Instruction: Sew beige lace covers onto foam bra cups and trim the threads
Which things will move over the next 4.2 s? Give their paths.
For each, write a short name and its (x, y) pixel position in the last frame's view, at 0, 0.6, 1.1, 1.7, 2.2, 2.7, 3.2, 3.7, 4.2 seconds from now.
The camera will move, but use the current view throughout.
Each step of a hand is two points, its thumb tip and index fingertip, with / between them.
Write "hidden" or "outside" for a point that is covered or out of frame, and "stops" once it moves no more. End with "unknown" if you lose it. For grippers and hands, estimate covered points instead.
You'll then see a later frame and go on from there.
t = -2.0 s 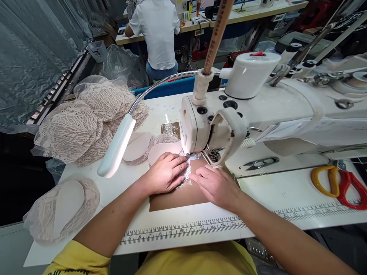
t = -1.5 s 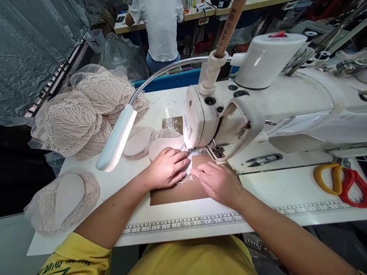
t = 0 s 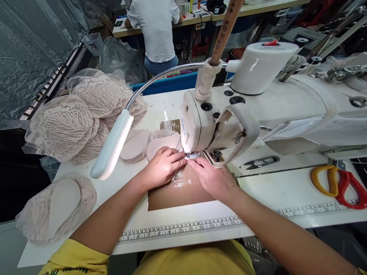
foam bra cup with beige lace cover: (165, 147) (163, 145) (161, 163) (160, 163) (162, 162) (160, 157) (162, 157) (161, 157) (158, 160)
left hand: (180, 167)/(188, 161) (180, 164)/(187, 155) (183, 178)/(181, 169) (188, 179)/(191, 166) (183, 186)/(187, 170) (179, 170)/(173, 178) (183, 170)/(173, 178) (186, 174)/(176, 179) (185, 177)/(189, 164)
right hand: (202, 167)/(190, 163) (199, 166)/(189, 160) (201, 166)/(192, 160) (201, 168)/(190, 161) (200, 167)/(190, 161) (192, 169)/(186, 169) (190, 169)/(186, 168) (190, 172)/(189, 176) (194, 176)/(192, 179)

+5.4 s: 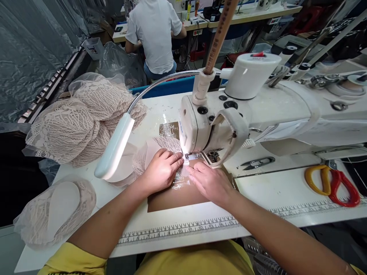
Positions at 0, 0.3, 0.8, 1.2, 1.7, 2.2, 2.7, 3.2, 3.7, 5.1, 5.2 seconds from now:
foam bra cup with beige lace cover: (156, 153) (154, 151) (154, 155) (171, 198) (173, 200) (171, 202) (175, 213) (179, 211) (176, 211) (180, 210) (181, 209)
small black thread snips: (258, 163) (258, 163) (258, 163) (250, 169) (253, 170) (262, 170) (203, 174) (197, 172) (197, 175) (201, 176) (203, 176)
left hand: (177, 167)/(186, 160) (175, 163)/(181, 155) (170, 170)/(176, 170) (176, 221)/(184, 200) (171, 178)/(170, 172) (166, 181)/(165, 174) (177, 189)/(175, 186) (156, 184)/(152, 186) (167, 187)/(167, 174) (161, 202)/(164, 173) (165, 193)/(167, 174)
right hand: (192, 174)/(187, 168) (190, 174)/(184, 164) (202, 172)/(194, 165) (262, 174)/(247, 165) (261, 173)/(250, 168) (259, 173)/(252, 169) (192, 184)/(189, 175) (187, 178)/(191, 181) (187, 181)/(191, 185) (193, 178)/(191, 181) (193, 177)/(192, 180)

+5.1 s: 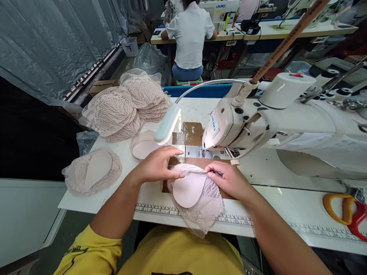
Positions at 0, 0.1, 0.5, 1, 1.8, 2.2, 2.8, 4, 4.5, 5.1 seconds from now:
small black thread snips: (216, 173) (218, 173) (211, 169) (200, 172) (200, 172) (197, 171) (207, 171) (200, 169) (207, 174) (216, 190)
left hand: (182, 182)/(185, 161) (184, 177)/(186, 163) (189, 169)/(185, 172) (192, 171)/(192, 174) (194, 169)/(189, 176) (193, 172)/(189, 176) (197, 173)/(193, 175) (195, 169)/(188, 176) (197, 172)/(192, 177) (193, 175)/(186, 174)
right hand: (209, 172)/(206, 175) (210, 171)/(207, 174) (209, 172)/(203, 162) (201, 176)/(196, 163) (201, 176)/(196, 163) (202, 177)/(193, 165) (202, 171)/(200, 158) (202, 174)/(199, 162) (200, 173)/(198, 171) (204, 191)/(204, 196)

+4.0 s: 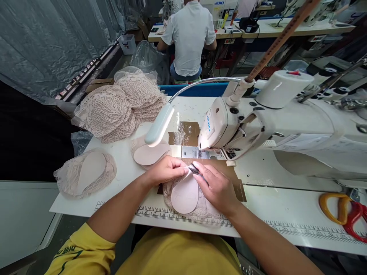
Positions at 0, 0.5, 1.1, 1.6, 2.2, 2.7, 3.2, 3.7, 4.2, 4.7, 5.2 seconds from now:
foam bra cup with beige lace cover: (189, 197) (190, 200) (189, 199) (185, 198) (184, 198) (186, 200) (185, 194) (181, 197) (183, 193) (195, 195) (186, 184)
small black thread snips: (195, 170) (201, 175) (211, 192) (187, 197) (187, 195) (195, 179) (197, 166) (182, 170) (195, 168) (241, 171) (241, 171)
left hand: (190, 171)/(183, 177) (192, 173)/(188, 179) (188, 176)/(181, 175) (182, 164)/(173, 161) (184, 171)/(176, 168) (181, 162)/(178, 163) (180, 159)/(179, 159) (177, 155)/(177, 153) (175, 155)/(175, 152) (181, 174)/(181, 171) (189, 154)/(192, 152)
right hand: (197, 175)/(194, 162) (195, 174)/(193, 172) (199, 193)/(199, 198) (189, 195)/(187, 198) (187, 196)/(186, 197) (192, 184)/(184, 176) (191, 169)/(188, 165) (176, 174)/(172, 170) (191, 172)/(187, 165) (202, 178)/(198, 175) (200, 181)/(212, 191)

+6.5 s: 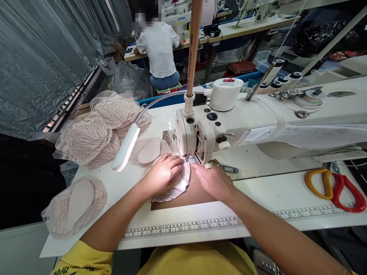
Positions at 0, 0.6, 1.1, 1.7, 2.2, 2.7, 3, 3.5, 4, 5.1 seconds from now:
foam bra cup with beige lace cover: (173, 182) (171, 182) (170, 177) (169, 173) (169, 171) (169, 171) (167, 169) (168, 167) (169, 166) (172, 203)
left hand: (177, 171)/(186, 167) (184, 176)/(189, 166) (183, 175)/(189, 169) (180, 174)/(187, 167) (182, 174)/(188, 166) (182, 174)/(188, 167) (184, 173)/(188, 169) (183, 172)/(188, 168) (180, 170)/(186, 163) (175, 182)/(176, 167)
right hand: (199, 170)/(191, 166) (198, 172)/(187, 167) (199, 172)/(187, 167) (197, 171)/(187, 165) (197, 170)/(188, 165) (198, 172)/(188, 167) (197, 170)/(189, 166) (199, 173)/(189, 170) (198, 171)/(189, 167) (192, 174)/(188, 173)

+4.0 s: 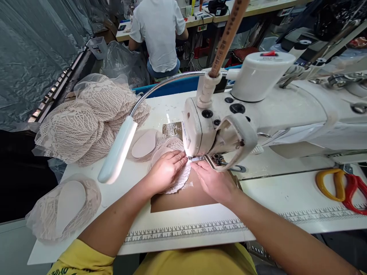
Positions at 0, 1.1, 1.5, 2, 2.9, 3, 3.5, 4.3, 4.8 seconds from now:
foam bra cup with beige lace cover: (170, 163) (175, 206) (177, 212) (174, 210) (186, 221) (188, 217) (189, 215) (192, 205) (184, 199)
small black thread snips: (237, 168) (237, 168) (223, 165) (223, 163) (199, 184) (201, 181) (204, 182) (210, 177) (209, 174)
left hand: (183, 168)/(189, 161) (179, 184)/(178, 166) (179, 188)/(175, 182) (166, 192)/(173, 171) (177, 198)/(186, 168) (174, 193)/(182, 166) (165, 182)/(172, 163) (172, 182)/(163, 189) (184, 170)/(188, 166)
right hand: (202, 170)/(192, 165) (196, 173)/(192, 172) (226, 167)/(222, 160) (233, 172)/(221, 164) (188, 186)/(188, 186) (190, 184)/(194, 189) (193, 183)/(202, 190) (200, 177)/(203, 184) (202, 175)/(199, 173)

